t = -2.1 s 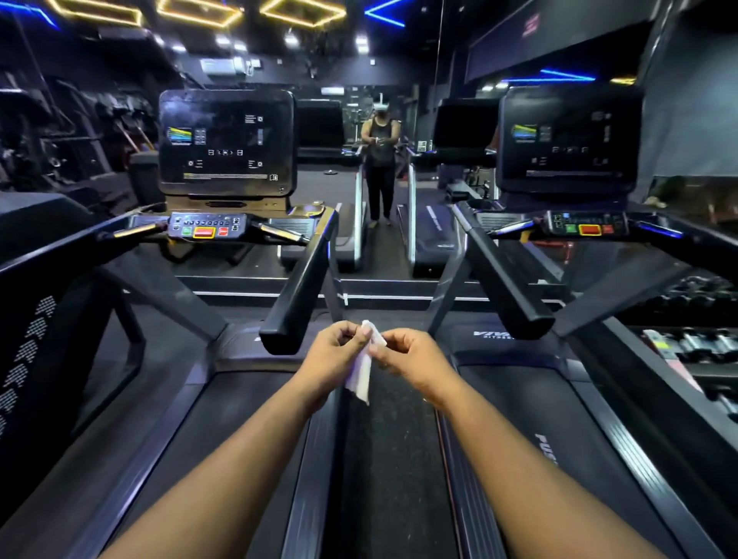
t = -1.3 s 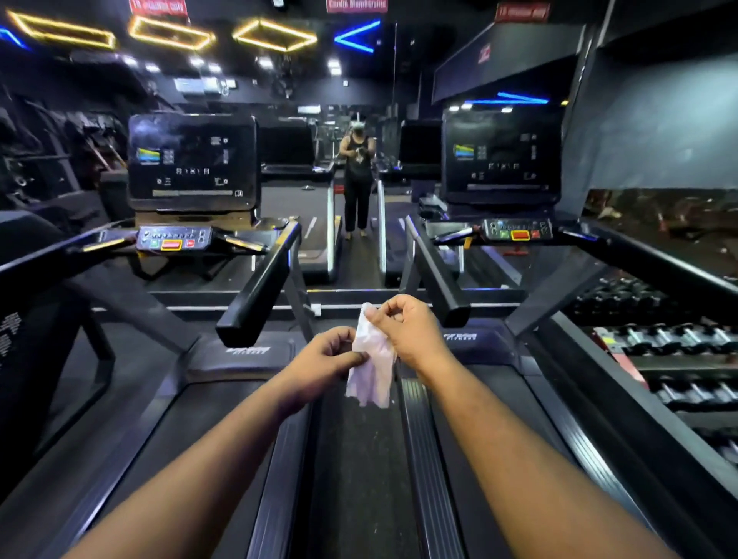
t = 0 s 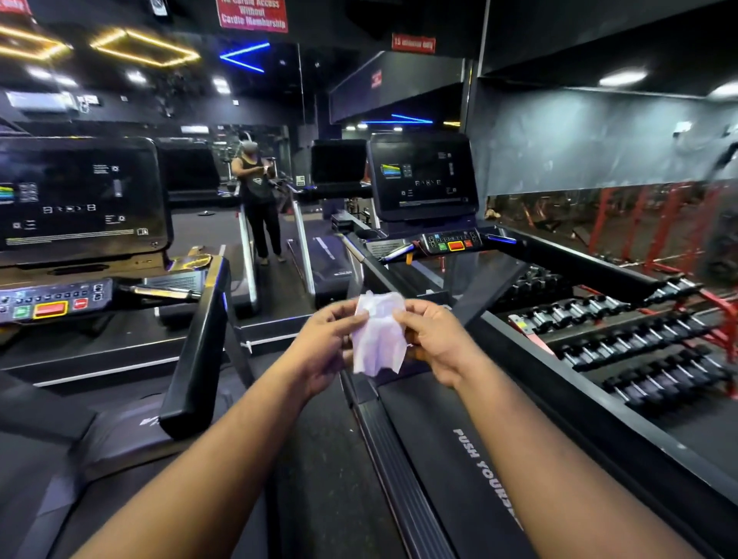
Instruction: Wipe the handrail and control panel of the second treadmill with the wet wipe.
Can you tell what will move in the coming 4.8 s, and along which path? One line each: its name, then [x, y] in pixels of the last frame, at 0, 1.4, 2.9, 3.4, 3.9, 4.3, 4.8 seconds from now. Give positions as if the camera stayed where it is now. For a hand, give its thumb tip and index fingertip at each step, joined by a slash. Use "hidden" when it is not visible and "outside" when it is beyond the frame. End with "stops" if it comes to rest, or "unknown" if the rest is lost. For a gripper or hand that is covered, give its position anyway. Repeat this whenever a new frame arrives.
white wet wipe: [379, 333] [423, 316] [471, 278] [440, 293] [430, 318] [413, 303] [408, 295]
left hand: [368, 317]/[377, 309] [407, 307]/[410, 298] [470, 273]/[473, 271] [420, 293]/[441, 293] [393, 305]/[422, 294] [381, 296]/[404, 280] [385, 296]/[405, 282]
right hand: [393, 314]/[384, 313] [430, 327]/[420, 316] [473, 275]/[476, 273] [435, 299]/[444, 289] [415, 310]/[443, 319] [401, 294]/[431, 309] [396, 285]/[428, 302]

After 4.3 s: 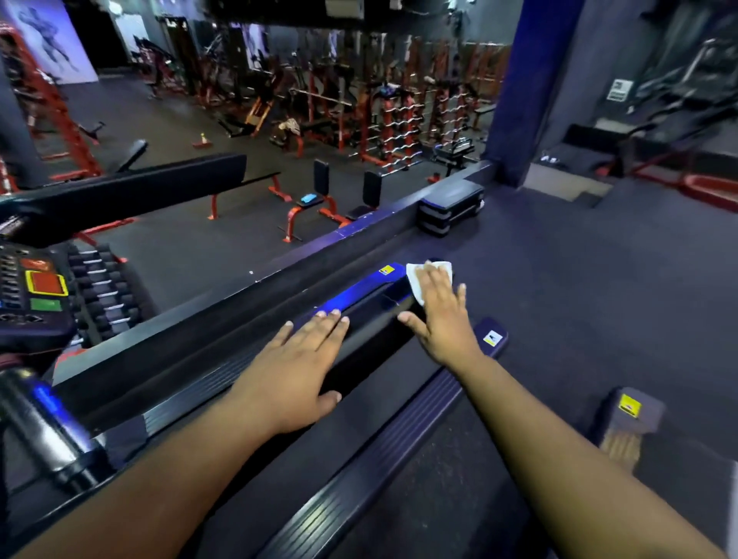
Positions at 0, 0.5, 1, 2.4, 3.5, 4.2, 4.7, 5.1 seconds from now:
white wet wipe: [428, 280] [414, 286] [445, 293] [379, 312] [317, 401] [343, 338] [301, 372] [208, 445]
left hand: [342, 388]/[345, 310] [341, 380]/[351, 308] [343, 378]/[353, 306] [276, 439]/[281, 350] [252, 461]/[258, 361] [252, 464]/[251, 361] [175, 532]/[154, 410] outside/[82, 453]
right hand: [398, 307]/[420, 268] [379, 314]/[404, 271] [420, 287]/[456, 279] [326, 358]/[360, 297] [263, 445]/[335, 380] [295, 385]/[336, 318] [233, 441]/[294, 343] [134, 556]/[207, 402]

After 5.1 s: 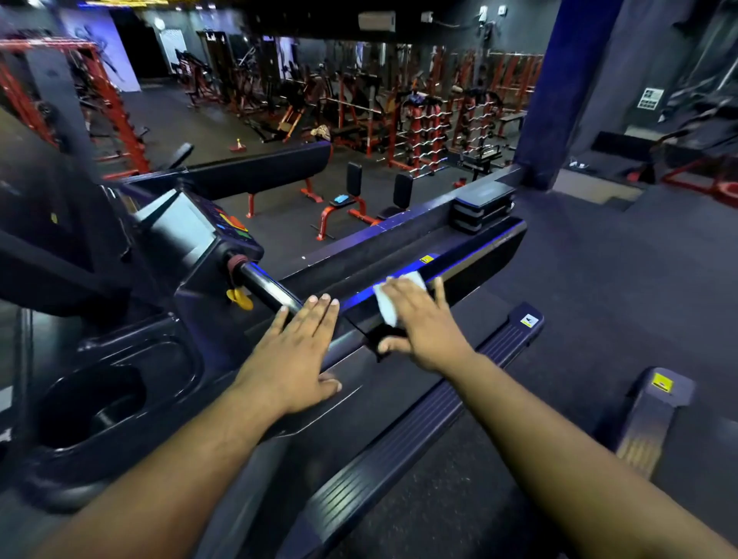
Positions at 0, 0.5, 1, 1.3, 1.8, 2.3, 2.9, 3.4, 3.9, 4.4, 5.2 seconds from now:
white wet wipe: [399, 297] [416, 310] [413, 327] [381, 311] [360, 322] [308, 343] [260, 379] [239, 398] [191, 427] [90, 456] [121, 382]
left hand: [346, 374]/[333, 292] [344, 375]/[335, 292] [344, 376]/[335, 292] [342, 377]/[330, 291] [310, 392]/[276, 308] [247, 432]/[202, 342] [183, 473]/[150, 370] [149, 505]/[88, 388] [72, 534]/[25, 388] [4, 535]/[29, 375] [20, 509]/[60, 362]
right hand: [374, 344]/[383, 283] [368, 347]/[417, 299] [380, 329]/[420, 317] [343, 361]/[368, 296] [339, 379]/[345, 308] [278, 413]/[290, 326] [215, 458]/[247, 354] [187, 493]/[226, 380] [131, 539]/[178, 407] outside/[87, 425] [44, 447]/[118, 366]

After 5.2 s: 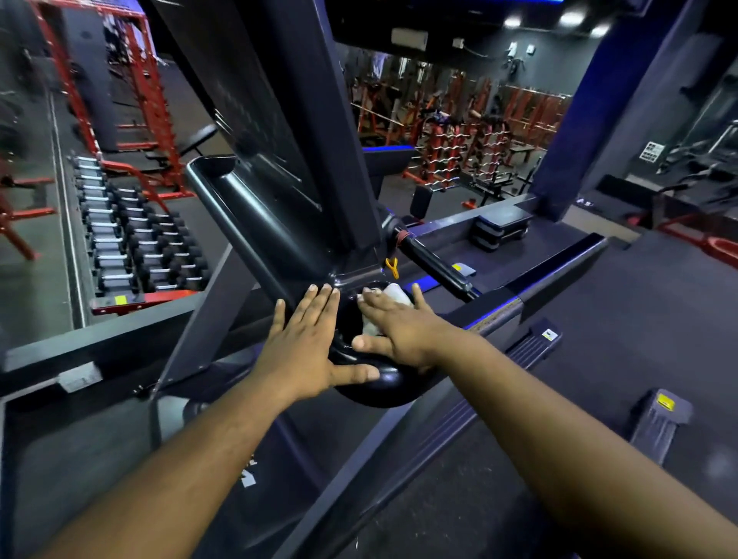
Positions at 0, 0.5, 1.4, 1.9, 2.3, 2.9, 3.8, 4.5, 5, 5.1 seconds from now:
white wet wipe: [385, 307] [416, 314] [411, 359] [412, 389] [423, 385] [484, 321] [529, 285] [526, 297] [558, 271] [584, 254]
left hand: [378, 372]/[334, 286] [379, 371]/[332, 285] [380, 372]/[335, 286] [377, 369]/[335, 287] [378, 369]/[336, 288] [427, 368]/[421, 300] [496, 334]/[457, 279] [501, 331]/[496, 276] [545, 308]/[533, 257] [542, 308]/[531, 256]
right hand: [352, 342]/[359, 298] [387, 363]/[400, 298] [369, 441]/[392, 343] [376, 435]/[405, 378] [359, 423]/[420, 374] [452, 358]/[467, 302] [514, 322]/[503, 275] [511, 346]/[507, 288] [547, 309]/[548, 261] [570, 274]/[571, 245]

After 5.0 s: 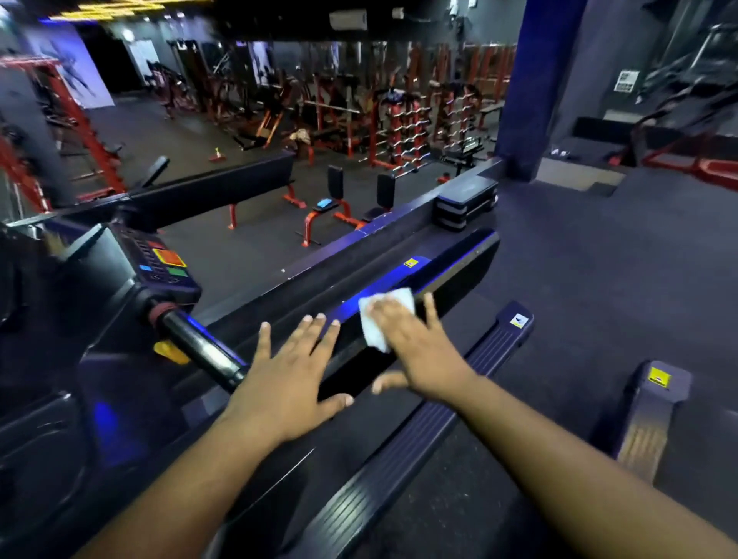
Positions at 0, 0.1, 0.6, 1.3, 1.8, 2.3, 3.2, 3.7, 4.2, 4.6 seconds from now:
white wet wipe: [386, 317] [432, 277] [363, 353] [348, 376] [377, 347] [482, 242] [363, 373] [364, 373] [493, 329] [572, 281]
left hand: [353, 389]/[333, 311] [352, 387]/[331, 309] [338, 417]/[326, 311] [326, 421]/[316, 322] [362, 385]/[347, 297] [415, 340]/[401, 270] [339, 418]/[340, 322] [349, 401]/[344, 319] [490, 320]/[480, 281] [558, 274]/[554, 273]
right hand: [368, 383]/[376, 302] [405, 317]/[423, 263] [321, 447]/[356, 343] [296, 473]/[341, 359] [339, 433]/[364, 337] [463, 249]/[488, 227] [347, 395]/[367, 357] [363, 375]/[401, 347] [503, 313]/[501, 316] [586, 264]/[587, 267]

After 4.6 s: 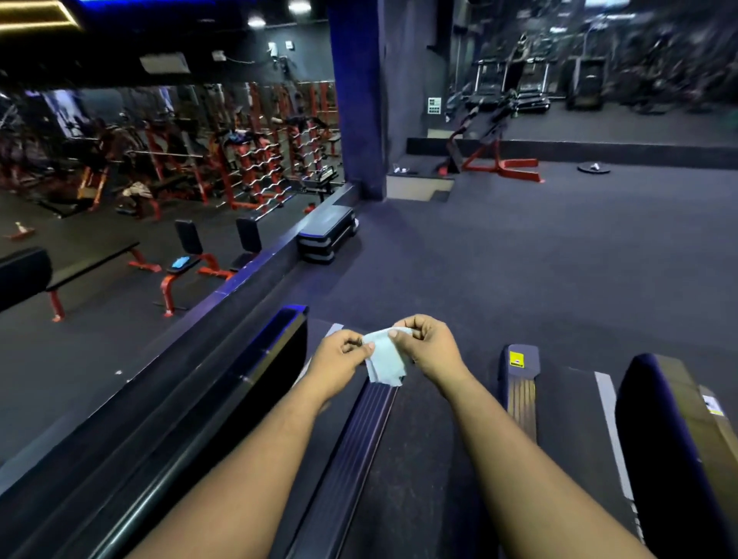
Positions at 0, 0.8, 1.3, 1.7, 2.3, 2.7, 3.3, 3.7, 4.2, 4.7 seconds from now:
white wet wipe: [386, 355] [397, 251] [309, 232] [224, 243] [114, 252] [174, 273] [254, 345] [220, 354] [226, 364] [230, 349]
left hand: [372, 349]/[367, 349] [390, 245]/[385, 241] [302, 230]/[300, 228] [218, 242]/[215, 244] [120, 256]/[117, 261] [177, 280]/[176, 273] [269, 361]/[272, 381] [256, 379]/[258, 411] [253, 374]/[259, 412] [247, 369]/[257, 416]
right hand: [393, 333]/[396, 335] [402, 245]/[406, 252] [314, 227]/[316, 229] [225, 237]/[225, 237] [107, 248]/[105, 245] [161, 274]/[160, 272] [272, 326]/[252, 356] [234, 322]/[220, 380] [233, 334]/[232, 389] [243, 312]/[232, 379]

